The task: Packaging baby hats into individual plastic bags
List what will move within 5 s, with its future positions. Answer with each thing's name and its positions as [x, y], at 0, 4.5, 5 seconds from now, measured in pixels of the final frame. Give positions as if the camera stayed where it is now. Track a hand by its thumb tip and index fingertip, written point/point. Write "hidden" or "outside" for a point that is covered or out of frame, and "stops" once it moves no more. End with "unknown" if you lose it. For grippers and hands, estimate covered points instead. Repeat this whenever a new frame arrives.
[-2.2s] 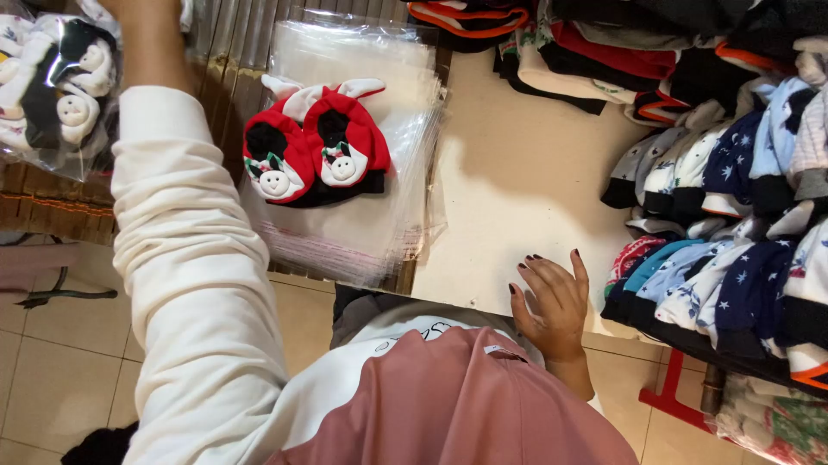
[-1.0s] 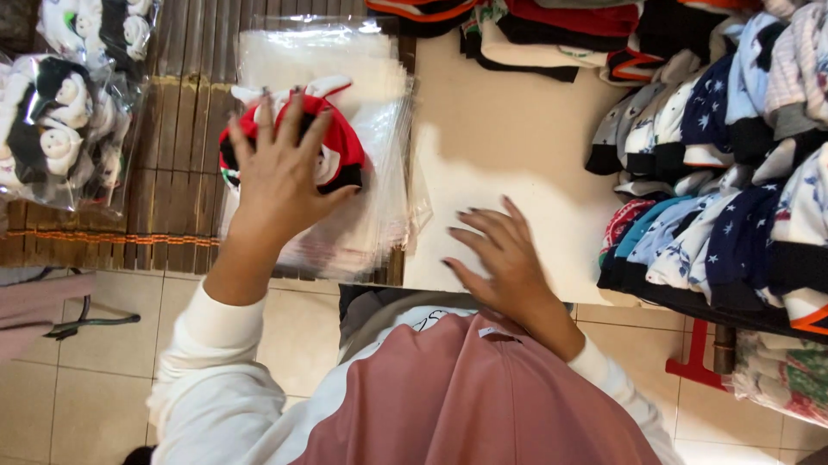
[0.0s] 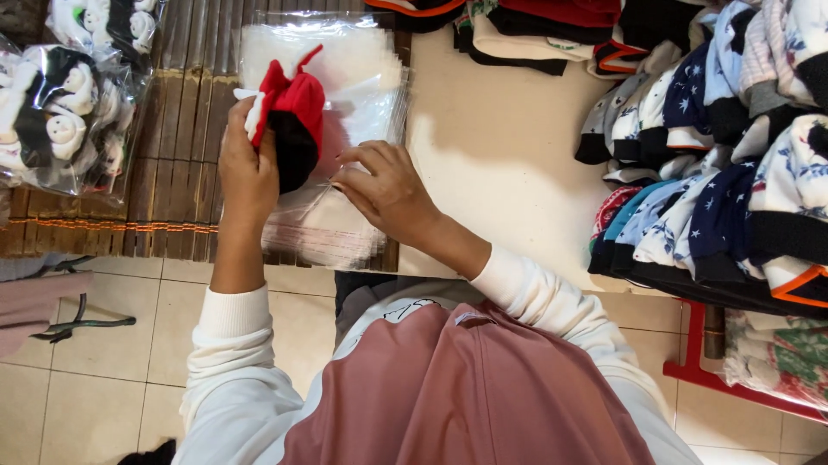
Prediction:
red baby hat and booties set: [290, 119] [312, 161] [312, 161]
clear plastic bag: [347, 155] [495, 172] [495, 172]
left hand: [264, 129]/[257, 102] [517, 237]/[549, 219] [529, 224]/[561, 191]

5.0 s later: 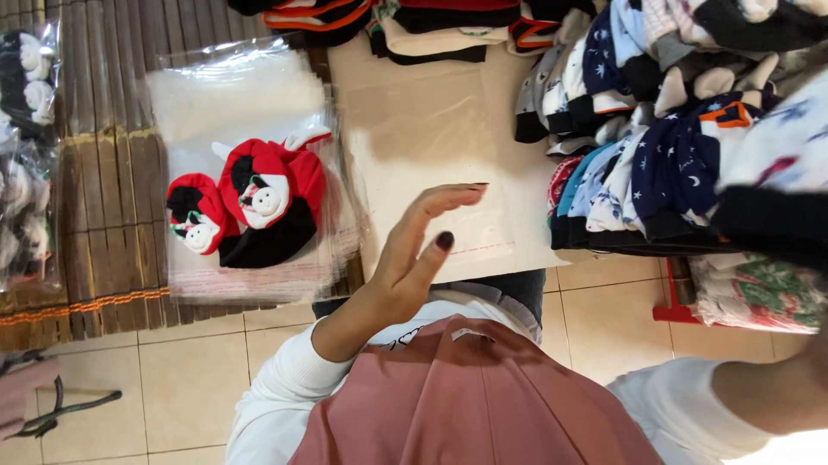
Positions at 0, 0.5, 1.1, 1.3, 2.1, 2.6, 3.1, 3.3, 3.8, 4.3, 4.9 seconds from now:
white floral baby hat with black brim: [779, 161] [512, 115] [413, 156] [413, 150] [414, 143] [422, 135] [422, 150] [424, 142] [403, 149] [421, 132] [411, 139]
white floral baby bootie: hidden hidden [436, 144] [432, 141] [484, 162] [450, 155] hidden hidden hidden hidden hidden
white floral baby bootie: hidden hidden [381, 172] [375, 163] hidden hidden [369, 154] [377, 165] [437, 95] [405, 170] hidden
left hand: [446, 235]/[475, 194] [347, 182]/[373, 155] [384, 195]/[346, 146] [431, 228]/[425, 187] [400, 158]/[392, 145] [411, 161]/[402, 142] [393, 206]/[378, 157] [393, 211]/[349, 154] [395, 204]/[375, 170] [386, 165]/[372, 156] [384, 184]/[381, 177]
right hand: [729, 321]/[810, 244] [528, 188]/[537, 161] [435, 196]/[431, 161] [433, 183]/[424, 152] [476, 188]/[490, 178] [442, 164]/[441, 171] [452, 204]/[451, 189] [404, 195]/[398, 170] [448, 120]/[459, 106] [399, 193]/[411, 190] [398, 212]/[391, 198]

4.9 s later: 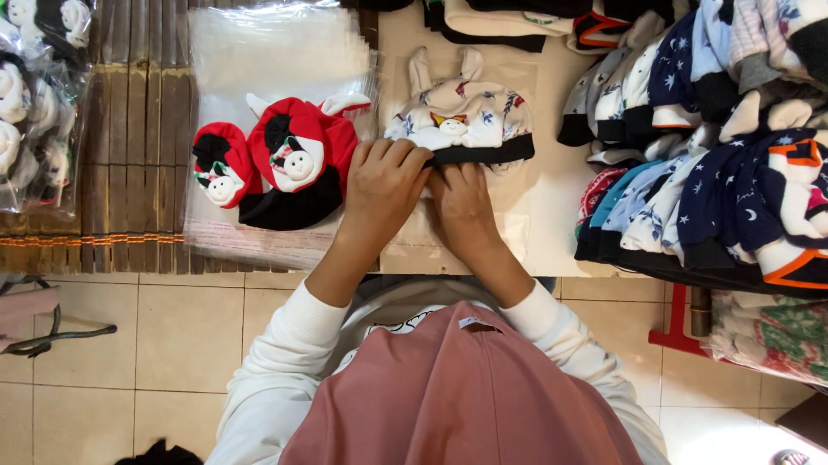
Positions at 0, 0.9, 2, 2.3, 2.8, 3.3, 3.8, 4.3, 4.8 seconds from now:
left hand: [428, 164]/[426, 156] [476, 143]/[474, 141] [421, 176]/[424, 165] [419, 174]/[421, 166] [417, 173]/[417, 168] [378, 197]/[379, 183] [415, 176]/[435, 151] [436, 174]/[460, 157] [481, 232]/[476, 210]
right hand: [431, 196]/[428, 180] [511, 180]/[505, 174] [441, 192]/[441, 183] [439, 199]/[437, 190] [437, 192]/[439, 190] [503, 159]/[526, 135] [501, 146]/[534, 139] [507, 158]/[501, 111] [498, 163]/[507, 142]

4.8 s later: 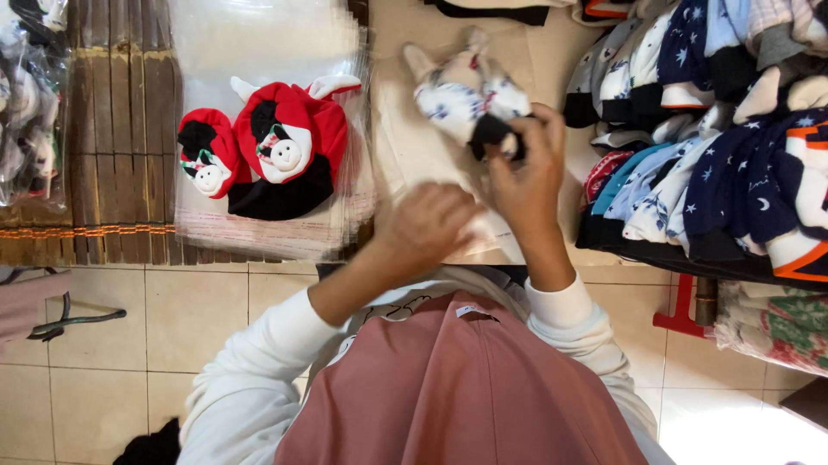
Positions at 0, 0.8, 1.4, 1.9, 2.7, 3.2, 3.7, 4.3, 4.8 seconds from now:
clear plastic bag: [453, 152] [460, 147] [460, 139] [460, 132] [460, 136] [459, 133] [455, 135] [461, 136] [451, 131]
white floral baby hat with black brim: [472, 103] [586, 114] [505, 272] [500, 211] [509, 166] [472, 145] [471, 164] [469, 156] [461, 150]
left hand: [478, 226]/[473, 203] [441, 222]/[445, 205] [463, 170]/[429, 97] [437, 169]/[427, 104] [514, 205]/[525, 197] [492, 215]/[508, 207] [437, 215]/[455, 197] [423, 210]/[432, 196] [448, 209]/[445, 201]
right hand: [496, 152]/[505, 130] [594, 169]/[622, 163] [549, 289]/[563, 265] [527, 249]/[541, 234] [524, 211]/[539, 204] [485, 207]/[506, 168] [519, 232]/[552, 214] [514, 198]/[532, 211] [419, 244]/[442, 195]

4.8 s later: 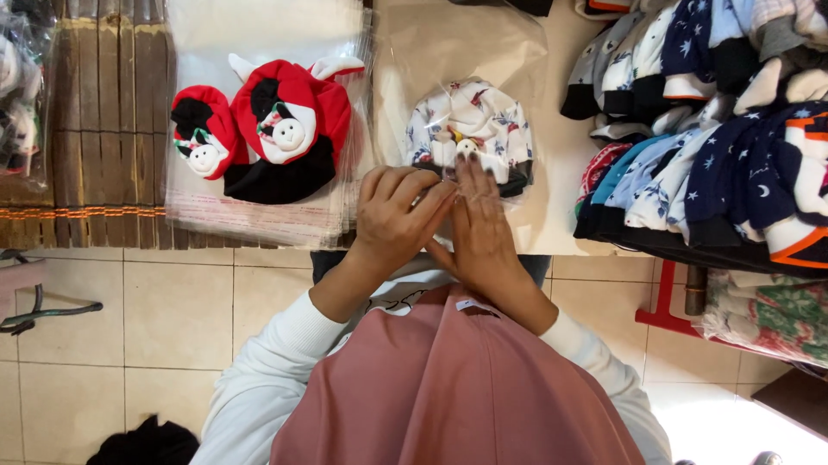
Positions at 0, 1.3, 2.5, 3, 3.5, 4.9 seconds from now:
white floral baby hat with black brim: [470, 136] [482, 163] [473, 141] [474, 129] [479, 119] [485, 122]
left hand: [454, 195]/[452, 186] [450, 210]/[447, 203] [445, 218]/[443, 183] [498, 231]/[498, 158] [513, 153]/[512, 109] [453, 163]/[452, 108]
right hand: [422, 230]/[448, 181] [433, 241]/[440, 201] [498, 238]/[521, 236] [515, 198]/[516, 200] [516, 189]/[517, 184] [467, 241]/[483, 243]

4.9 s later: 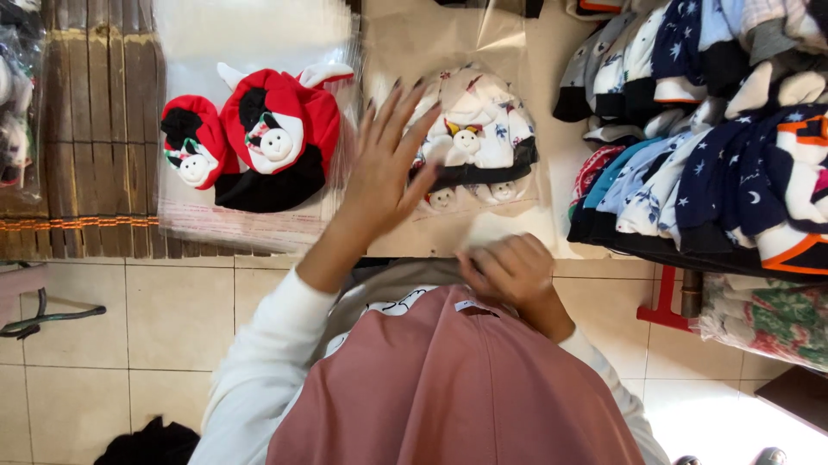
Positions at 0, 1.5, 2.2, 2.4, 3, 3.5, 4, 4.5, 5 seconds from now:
clear plastic bag: [455, 114] [463, 146] [463, 148] [468, 148] [464, 151] [461, 150] [459, 133] [465, 156] [472, 146]
white floral baby hat with black brim: [475, 127] [466, 128] [456, 118] [460, 117] [463, 119] [462, 120] [462, 116] [464, 141] [461, 132]
white floral baby bootie: [502, 191] [487, 186] [484, 185] [484, 185] [482, 184] [482, 181] [495, 164] [494, 197] hidden
white floral baby bootie: [442, 199] [430, 178] [438, 177] [434, 177] [420, 175] [423, 174] [423, 157] [433, 202] [429, 188]
left hand: [443, 169]/[441, 113] [403, 238]/[403, 210] [425, 208]/[429, 160] [426, 209]/[433, 163] [385, 193]/[387, 183] [383, 192]/[384, 185] [379, 174]/[372, 166] [394, 210]/[378, 168] [396, 184]/[405, 133]
right hand: [460, 247]/[477, 248] [547, 229]/[545, 214] [443, 159]/[459, 98] [445, 165]/[462, 104] [533, 198]/[540, 181] [526, 202]/[523, 198] [556, 181]/[556, 179] [522, 217]/[548, 194] [455, 185]/[478, 127]

